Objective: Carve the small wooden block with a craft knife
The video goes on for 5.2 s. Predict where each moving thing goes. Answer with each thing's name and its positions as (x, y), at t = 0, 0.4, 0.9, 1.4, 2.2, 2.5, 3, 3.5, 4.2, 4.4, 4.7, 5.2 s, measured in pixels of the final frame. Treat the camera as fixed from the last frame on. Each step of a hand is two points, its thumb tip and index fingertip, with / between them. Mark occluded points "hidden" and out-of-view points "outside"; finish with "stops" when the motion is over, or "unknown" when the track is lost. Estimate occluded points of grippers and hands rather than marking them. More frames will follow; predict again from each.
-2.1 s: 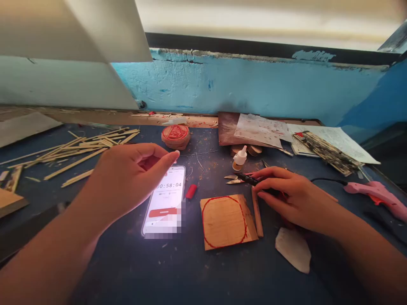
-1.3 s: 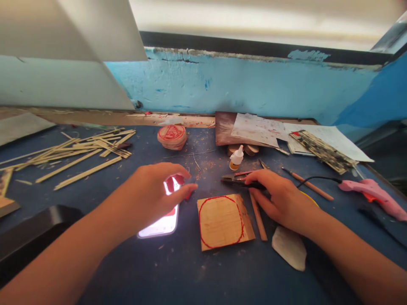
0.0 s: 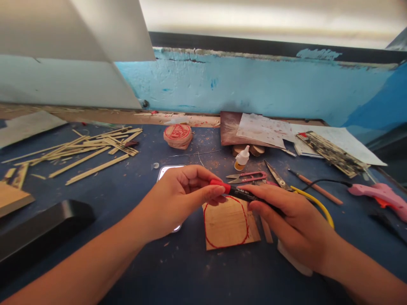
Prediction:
wooden block with red circle: (230, 224) (230, 224) (230, 224) (230, 224) (229, 202) (232, 206) (241, 215) (249, 219) (254, 219) stops
black marker pen: (245, 196) (241, 203) (242, 200) (211, 168) (218, 177) stops
red marker cap: (220, 186) (222, 192) (221, 192) (190, 163) hidden hidden hidden (196, 180) stops
wooden-handled craft knife: (266, 227) (266, 227) (266, 227) (263, 221) (259, 186) (262, 199) (272, 187) (277, 172) (330, 160) (321, 167) (329, 173) (342, 177)
left hand: (231, 190)/(224, 189) (235, 196)/(223, 197) (234, 194)/(222, 196) (199, 165)/(193, 161) (224, 225)/(226, 174) (221, 228)/(230, 182) (233, 237)/(245, 200) (233, 221)/(250, 213) (244, 218)/(255, 212) (242, 218)/(254, 212) stops
right hand: (253, 206)/(235, 191) (249, 209)/(231, 212) (252, 214)/(235, 193) (258, 193)/(250, 186) (259, 189)/(250, 190) (257, 204)/(251, 201) (273, 196)/(264, 178) (291, 184)/(290, 181) (371, 78)/(327, 180) (373, 108)/(315, 189) (365, 117)/(330, 192) (363, 120)/(337, 196)

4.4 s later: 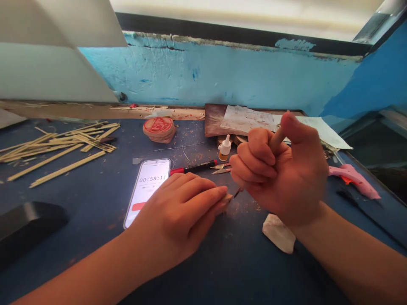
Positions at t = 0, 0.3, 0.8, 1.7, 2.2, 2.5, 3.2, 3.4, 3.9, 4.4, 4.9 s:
wooden-handled craft knife: (275, 141) (281, 146) (290, 148) (286, 150) (284, 150) (292, 148) (272, 140) (270, 141) (242, 170) (241, 173) (241, 173)
wooden-handled craft knife: (292, 170) (292, 170) (292, 170) (292, 170) (292, 170) (292, 170) (292, 170) (292, 170) (292, 170) (295, 173) (257, 153)
right hand: (310, 80)/(278, 166) (305, 89)/(289, 166) (301, 91)/(294, 169) (281, 109)/(294, 171) (277, 111)/(292, 169) (276, 111)/(293, 173) (294, 95)/(273, 162) (297, 94)/(273, 159) (237, 132)/(243, 167) (271, 160)/(271, 156) (274, 168)/(261, 164)

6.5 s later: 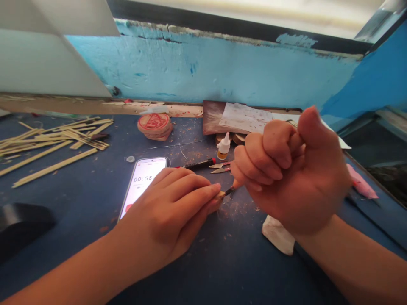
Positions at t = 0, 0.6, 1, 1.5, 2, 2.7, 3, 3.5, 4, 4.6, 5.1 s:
wooden-handled craft knife: (237, 183) (237, 182) (234, 188) (230, 180) (228, 185) (231, 178) (230, 173) (229, 178) (228, 182) (228, 182) (228, 177)
right hand: (297, 106)/(301, 169) (312, 80)/(286, 165) (262, 94)/(258, 160) (278, 82)/(270, 152) (266, 96)/(259, 160) (266, 103)/(248, 164) (230, 147)/(237, 147) (215, 165)/(227, 171) (227, 155)/(238, 159) (224, 158)/(234, 160) (221, 159)/(234, 161)

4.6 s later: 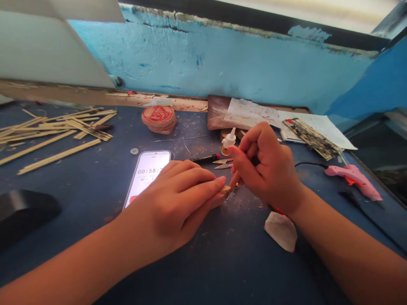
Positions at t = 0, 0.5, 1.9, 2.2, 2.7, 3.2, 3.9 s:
wooden block with red circle: (224, 192) (223, 193) (215, 185) (212, 182) (207, 174) (201, 169) (202, 170)
wooden-handled craft knife: (237, 176) (238, 172) (243, 187) (249, 180) (258, 175) (256, 178) (256, 186)
left hand: (218, 193)/(227, 186) (216, 193)/(226, 186) (222, 209)/(224, 165) (213, 201)/(217, 160) (218, 202)/(199, 144) (219, 188)/(191, 154) (218, 187)/(191, 150)
right hand: (231, 153)/(242, 155) (228, 154)/(241, 157) (242, 190)/(239, 192) (244, 188)/(245, 184) (264, 174)/(253, 178) (264, 191)/(262, 202) (263, 201)/(264, 208)

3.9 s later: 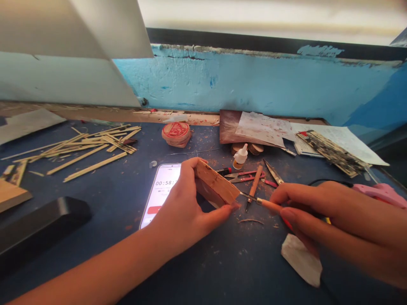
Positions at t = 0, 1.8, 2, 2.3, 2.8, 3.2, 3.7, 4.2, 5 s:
wooden block with red circle: (216, 185) (218, 186) (218, 185) (218, 185) (218, 185) (218, 185) (219, 184) (231, 195) (230, 195)
wooden-handled craft knife: (272, 206) hidden (266, 217) (266, 217) (265, 215) (264, 206) (257, 201) (246, 189) (270, 184)
left hand: (232, 203)/(205, 165) (232, 204)/(206, 168) (232, 205)/(206, 168) (232, 203)/(208, 169) (233, 202)/(205, 166) (234, 202)/(208, 167) (233, 202)/(209, 168) (232, 208)/(214, 169) (241, 233)/(225, 159)

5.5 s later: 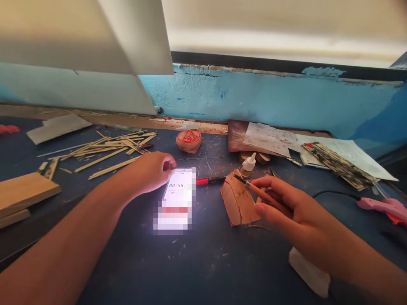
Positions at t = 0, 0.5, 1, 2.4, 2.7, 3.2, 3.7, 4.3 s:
wooden-handled craft knife: (267, 197) (265, 196) (266, 196) (265, 196) (265, 196) (265, 196) (262, 196) (289, 171)
left hand: (173, 171)/(172, 170) (198, 174)/(181, 165) (194, 176)/(184, 169) (198, 183)/(183, 170) (196, 178)/(183, 170) (196, 177)/(185, 171) (243, 221)/(226, 166) (237, 218)/(249, 189)
right hand: (252, 207)/(244, 192) (253, 204)/(240, 187) (250, 203)/(239, 189) (250, 206)/(239, 193) (250, 204)/(239, 186) (250, 204)/(237, 186) (248, 204)/(239, 205) (287, 172)/(290, 171)

